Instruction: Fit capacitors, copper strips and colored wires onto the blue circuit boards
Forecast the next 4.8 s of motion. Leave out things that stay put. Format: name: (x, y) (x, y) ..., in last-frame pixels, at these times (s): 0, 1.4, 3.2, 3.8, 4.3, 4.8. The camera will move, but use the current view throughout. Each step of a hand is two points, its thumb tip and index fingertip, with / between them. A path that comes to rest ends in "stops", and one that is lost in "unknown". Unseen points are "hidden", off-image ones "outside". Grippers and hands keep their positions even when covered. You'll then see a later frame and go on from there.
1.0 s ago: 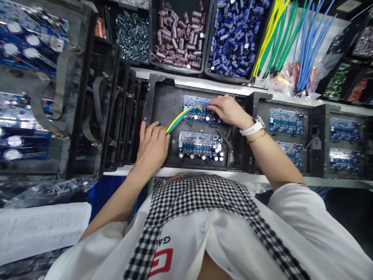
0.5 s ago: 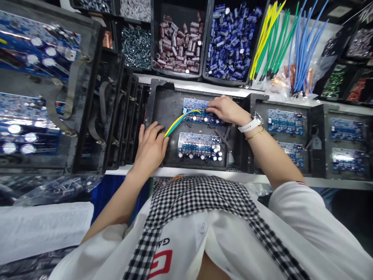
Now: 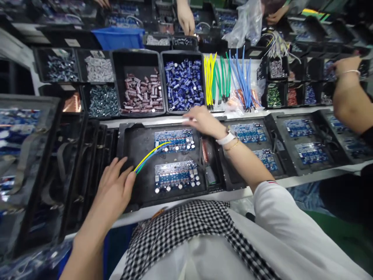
yellow wire: hidden hidden (163, 128) (167, 134) (164, 137) (159, 156)
blue wire: hidden (241, 77) (175, 165) (170, 168) (169, 168) hidden
right hand: (188, 121)/(187, 120) (234, 97)/(234, 94) (161, 179)/(168, 182) (158, 182)/(165, 185) (181, 138)/(185, 139) (171, 172)/(177, 178)

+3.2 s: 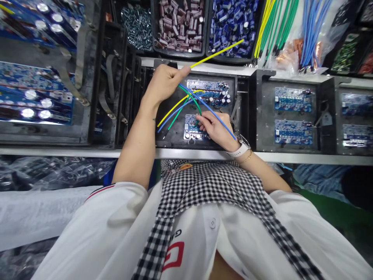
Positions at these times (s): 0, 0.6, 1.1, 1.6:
yellow wire: (210, 57) (207, 73) (202, 77) (196, 96)
green wire: (189, 93) (187, 97) (186, 100) hidden
blue wire: (210, 110) (200, 116) (198, 118) hidden
left hand: (187, 68)/(170, 82) (187, 75)/(174, 94) (185, 78)/(177, 91) unknown
right hand: (197, 118)/(200, 126) (192, 122)/(196, 128) (223, 79)/(224, 84) (205, 115)/(209, 124)

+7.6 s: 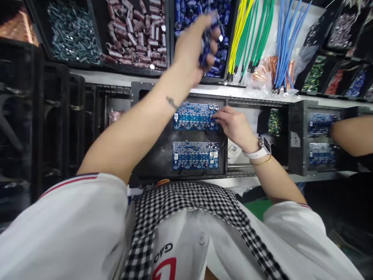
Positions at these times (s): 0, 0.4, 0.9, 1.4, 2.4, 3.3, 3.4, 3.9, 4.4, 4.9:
handful of blue capacitors: (207, 45) (199, 146) (198, 148) (199, 149) (201, 150) (201, 148) (202, 150) (198, 167) (197, 189) (197, 190)
left hand: (208, 23)/(213, 27) (209, 131)/(211, 132) (207, 131)/(212, 137) (212, 138)/(207, 141) (207, 134)/(216, 134) (210, 136)/(213, 128) (212, 138)/(215, 128) (211, 151)/(210, 151) (211, 168)/(216, 182) (207, 175)/(214, 180)
right hand: (219, 119)/(210, 118) (217, 121)/(208, 120) (221, 133)/(213, 126) (217, 127)/(212, 125) (222, 122)/(217, 120) (220, 128)/(218, 120) (219, 135)/(217, 128) (221, 130)/(219, 127) (216, 167)/(210, 161) (215, 164)/(210, 157)

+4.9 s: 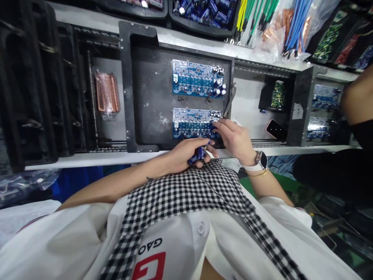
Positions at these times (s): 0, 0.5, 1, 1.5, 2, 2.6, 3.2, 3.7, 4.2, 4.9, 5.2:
handful of blue capacitors: (199, 155) (203, 156) (200, 161) (209, 158) (206, 148) (210, 143) hidden hidden hidden hidden hidden
handful of brown capacitors: hidden hidden hidden hidden hidden hidden hidden hidden (188, 81) (189, 141) (190, 146)
left hand: (209, 140)/(216, 145) (210, 136)/(216, 149) (212, 147)/(213, 152) (218, 147)/(223, 150) (213, 139)/(218, 144) (218, 127)/(217, 139) outside unknown
right hand: (217, 131)/(212, 125) (220, 138)/(215, 135) (217, 141)/(211, 134) (227, 134)/(221, 128) (225, 132)/(219, 128) (223, 140)/(222, 130) (227, 141)/(227, 134) (225, 140)/(226, 135) (222, 141)/(221, 138) (207, 92)/(201, 89) (208, 88)/(198, 89)

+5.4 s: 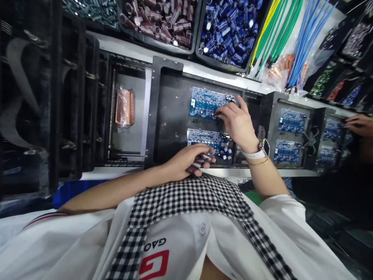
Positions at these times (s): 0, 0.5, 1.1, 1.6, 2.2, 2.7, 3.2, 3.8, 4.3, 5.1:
handful of brown capacitors: (201, 161) (195, 136) (190, 137) (187, 137) (184, 139) (181, 138) (180, 143) (188, 188) (181, 193) (190, 183)
left hand: (212, 149)/(214, 152) (205, 121)/(206, 126) (196, 124)/(200, 122) (191, 121)/(197, 120) (191, 122)/(194, 123) (185, 123)/(191, 125) (181, 128)/(186, 131) (195, 181)/(201, 183) (189, 177)/(191, 185) (196, 177)/(204, 178)
right hand: (223, 114)/(214, 113) (222, 116)/(213, 115) (212, 114)/(205, 114) (210, 117)/(199, 115) (196, 121)/(191, 117) (197, 111)/(192, 111) (193, 114)/(189, 115) (194, 159)/(191, 156) (191, 159)/(189, 157) (206, 159)/(200, 155)

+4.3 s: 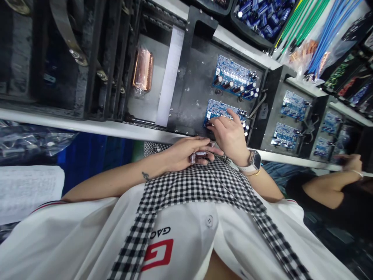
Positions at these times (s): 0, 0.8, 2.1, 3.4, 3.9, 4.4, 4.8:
handful of brown capacitors: (201, 156) (209, 149) (217, 153) hidden hidden hidden hidden
bunch of copper strips: hidden hidden hidden hidden hidden outside (269, 53)
left hand: (210, 141)/(213, 147) (215, 143)/(224, 145) (228, 142)/(228, 147) unknown
right hand: (211, 126)/(207, 126) (225, 129)/(219, 124) (234, 130)/(229, 126) (258, 132)/(258, 119) (261, 128)/(260, 117) (312, 56)/(310, 45) (287, 59)/(271, 67)

